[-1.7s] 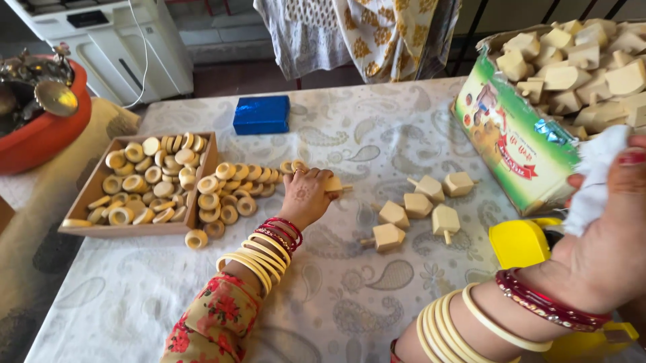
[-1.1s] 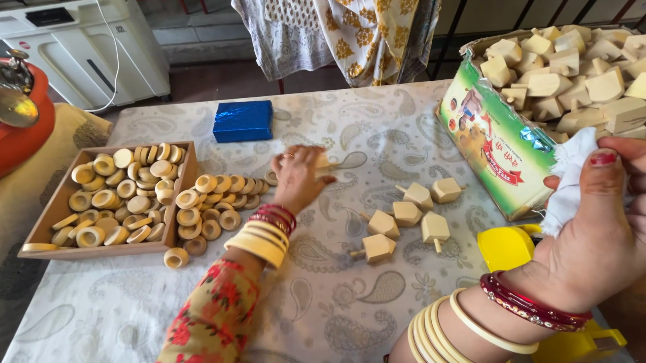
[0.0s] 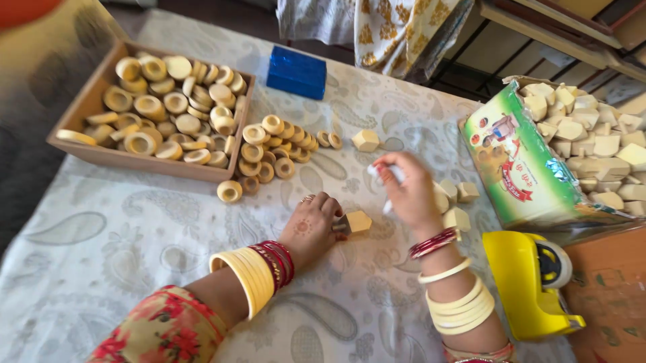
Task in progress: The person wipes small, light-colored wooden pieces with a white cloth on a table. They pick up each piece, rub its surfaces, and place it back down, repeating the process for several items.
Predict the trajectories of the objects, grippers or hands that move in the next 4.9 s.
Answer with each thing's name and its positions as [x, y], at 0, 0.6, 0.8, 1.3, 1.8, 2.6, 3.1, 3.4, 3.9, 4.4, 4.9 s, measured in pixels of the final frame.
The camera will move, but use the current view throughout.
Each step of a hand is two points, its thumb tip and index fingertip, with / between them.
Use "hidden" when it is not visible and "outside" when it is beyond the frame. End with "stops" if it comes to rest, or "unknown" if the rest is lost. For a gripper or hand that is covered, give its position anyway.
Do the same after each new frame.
white cloth: [389, 179] [361, 200] [342, 200] [352, 199] [344, 198] [360, 201] [342, 197] [358, 195] [341, 197] [362, 197] [341, 195]
light wooden spinning top: [356, 222] [353, 214] [353, 211] [352, 215] [353, 204] [351, 209] [347, 204] [350, 206] [346, 204] [349, 205] [343, 203]
left hand: [345, 241]/[341, 213] [342, 230]/[337, 221] [339, 231]/[336, 222] [342, 229]/[335, 219] [335, 224]/[333, 217] [335, 225]/[332, 214] [333, 220]/[332, 212] [335, 220]/[333, 211] [325, 222]/[327, 214] [327, 217]/[327, 212] [325, 212]/[327, 202]
right hand: [379, 169]/[377, 164] [375, 211]/[362, 197] [360, 219]/[345, 208] [374, 205]/[352, 196] [355, 218]/[348, 208] [370, 208]/[362, 197] [367, 214]/[347, 201] [369, 210]/[360, 190] [354, 217]/[342, 202] [366, 210]/[360, 191] [364, 211]/[343, 200]

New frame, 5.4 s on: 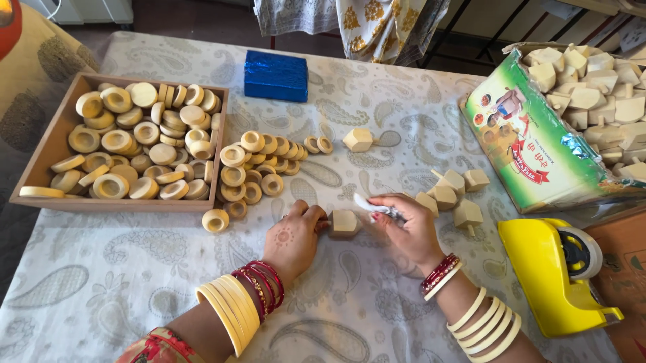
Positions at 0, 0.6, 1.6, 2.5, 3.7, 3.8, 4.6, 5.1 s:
white cloth: [372, 207] [363, 218] [346, 230] hidden hidden hidden hidden [353, 218]
light wooden spinning top: [343, 223] [339, 221] [335, 225] [335, 232] [353, 247] [355, 246] [323, 233] [332, 228]
left hand: [315, 230]/[320, 219] [311, 225]/[316, 216] [336, 237]/[334, 203] [343, 249]/[333, 196] [347, 259]/[349, 237] [344, 257]/[351, 242] [324, 243]/[323, 199] [336, 246]/[327, 203]
right hand: [375, 214]/[370, 200] [356, 227]/[356, 212] [353, 250]/[342, 217] [341, 248]/[345, 217] [358, 218]/[359, 215] [356, 216]/[356, 217] [343, 243]/[322, 218] [365, 223]/[355, 210]

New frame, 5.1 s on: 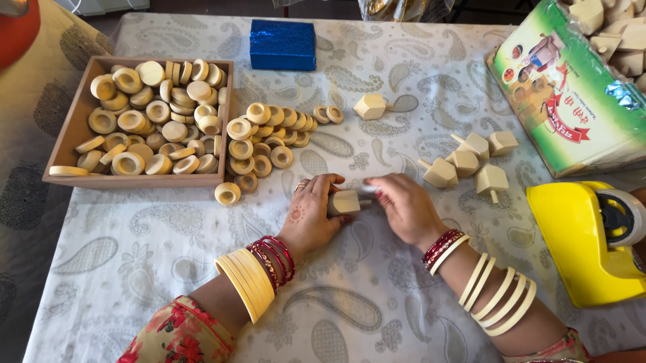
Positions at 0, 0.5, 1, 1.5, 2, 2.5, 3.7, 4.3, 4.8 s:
white cloth: [367, 191] [364, 198] [375, 207] [375, 216] [368, 199] [365, 191] [387, 182] [372, 197] [365, 209]
light wooden spinning top: [344, 202] [346, 202] [358, 193] [359, 207] [346, 202] stops
left hand: [349, 219]/[339, 176] [347, 219]/[342, 188] [349, 213]/[358, 176] [345, 221]/[364, 197] [338, 216]/[349, 181] [347, 214]/[348, 186] [345, 220]/[344, 191] [345, 223]/[343, 189] [346, 219]/[342, 179]
right hand: [380, 196]/[369, 183] [382, 212]/[366, 190] [379, 208]/[373, 191] [379, 216]/[370, 201] [364, 212]/[359, 199] [365, 203]/[361, 189] [390, 189]/[394, 172] [379, 205]/[361, 188] [381, 208]/[360, 187]

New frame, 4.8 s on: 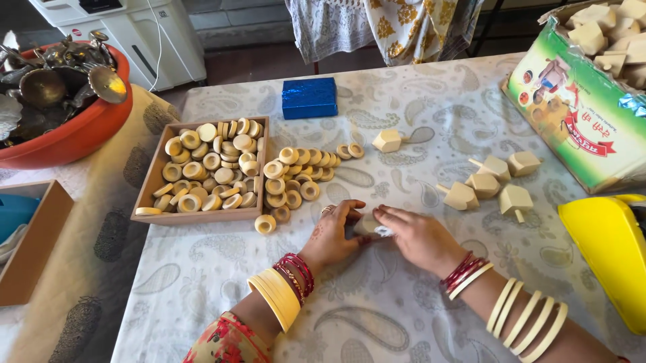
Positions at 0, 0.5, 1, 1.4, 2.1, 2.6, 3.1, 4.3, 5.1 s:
white cloth: [384, 230] [371, 229] [385, 228] [360, 234] [370, 217] [377, 207] [377, 228] hidden hidden
light wooden spinning top: [366, 225] [366, 223] [361, 217] [357, 226] [372, 237] [376, 221] [364, 233] [391, 242] [349, 148]
left hand: [367, 240]/[361, 203] [355, 228]/[359, 198] [367, 233]/[348, 190] [362, 239]/[341, 183] [368, 248]/[363, 193] [371, 237]/[375, 207] [365, 238]/[360, 212] [378, 264]/[387, 249] [362, 155]/[344, 134]
right hand: [399, 229]/[378, 210] [393, 235]/[372, 205] [379, 236]/[371, 217] [366, 248]/[351, 213] [381, 229]/[381, 215] [385, 215]/[378, 192] [374, 246]/[371, 219] [388, 222]/[372, 211] [370, 235]/[364, 228]

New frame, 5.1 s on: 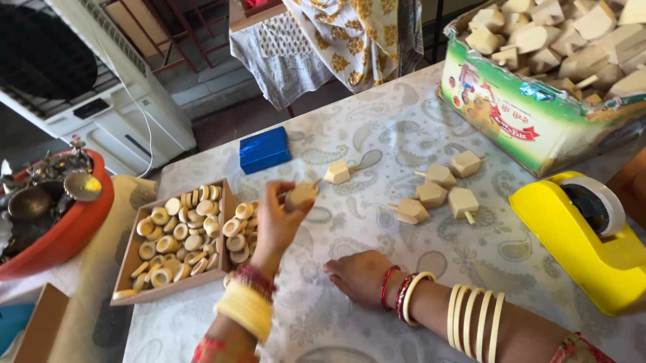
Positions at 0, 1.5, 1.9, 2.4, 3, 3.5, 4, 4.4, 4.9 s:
white cloth: hidden hidden hidden hidden hidden hidden [351, 259] [350, 251] [350, 239]
light wooden spinning top: [302, 196] [335, 166] stops
light wooden spinning top: [411, 211] [411, 211] [411, 211] [411, 211] [418, 226] [390, 231] [348, 273] [350, 270] [351, 267]
left hand: [311, 200]/[291, 185] [338, 174]/[344, 154] [337, 177]/[344, 158] [340, 177]/[341, 157] [410, 234]/[417, 210] [382, 248]/[392, 220] [336, 297]/[332, 268] [321, 280]/[323, 268] [326, 288]/[329, 278]
right hand: [333, 276]/[329, 270] [338, 285]/[332, 280] [337, 286]/[332, 282] [336, 289]/[331, 283] [339, 293]/[333, 288] [331, 309]/[322, 296] [352, 253]/[348, 240] [346, 287]/[324, 254] [354, 240]/[351, 233]

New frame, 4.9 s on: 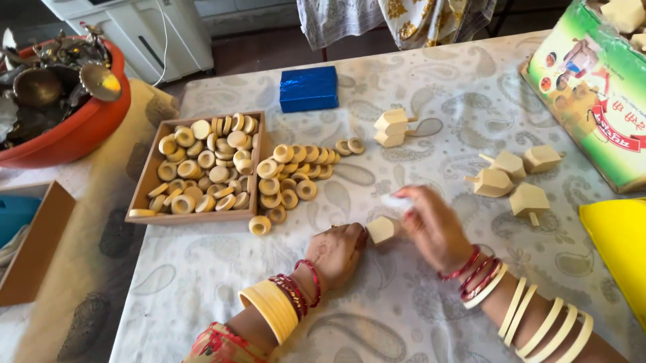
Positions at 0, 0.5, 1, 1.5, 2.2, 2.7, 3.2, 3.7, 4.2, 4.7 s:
white cloth: [398, 204] [384, 224] [376, 217] [382, 237] [369, 240] [368, 239] [367, 238] [367, 237] [377, 243] [368, 239]
light wooden spinning top: [381, 229] [387, 246] [380, 238] [396, 255] [373, 252] [382, 242] [376, 251] [361, 249] [368, 259] [374, 257]
left hand: [356, 247]/[359, 237] [378, 263]/[373, 259] [365, 253]/[371, 258] [385, 270]/[385, 273] [363, 244]/[364, 250] [364, 252]/[353, 242] [382, 278]/[370, 222] [354, 246]/[372, 247] [355, 252]/[376, 260] [358, 230]/[372, 257]
right hand: [404, 205]/[398, 197] [384, 232]/[383, 220] [387, 223]/[383, 216] [391, 247]/[382, 232] [366, 259]/[364, 236] [389, 214]/[378, 241] [390, 221]/[379, 225] [383, 246]/[361, 214] [387, 245]/[382, 238] [383, 250]/[368, 230]

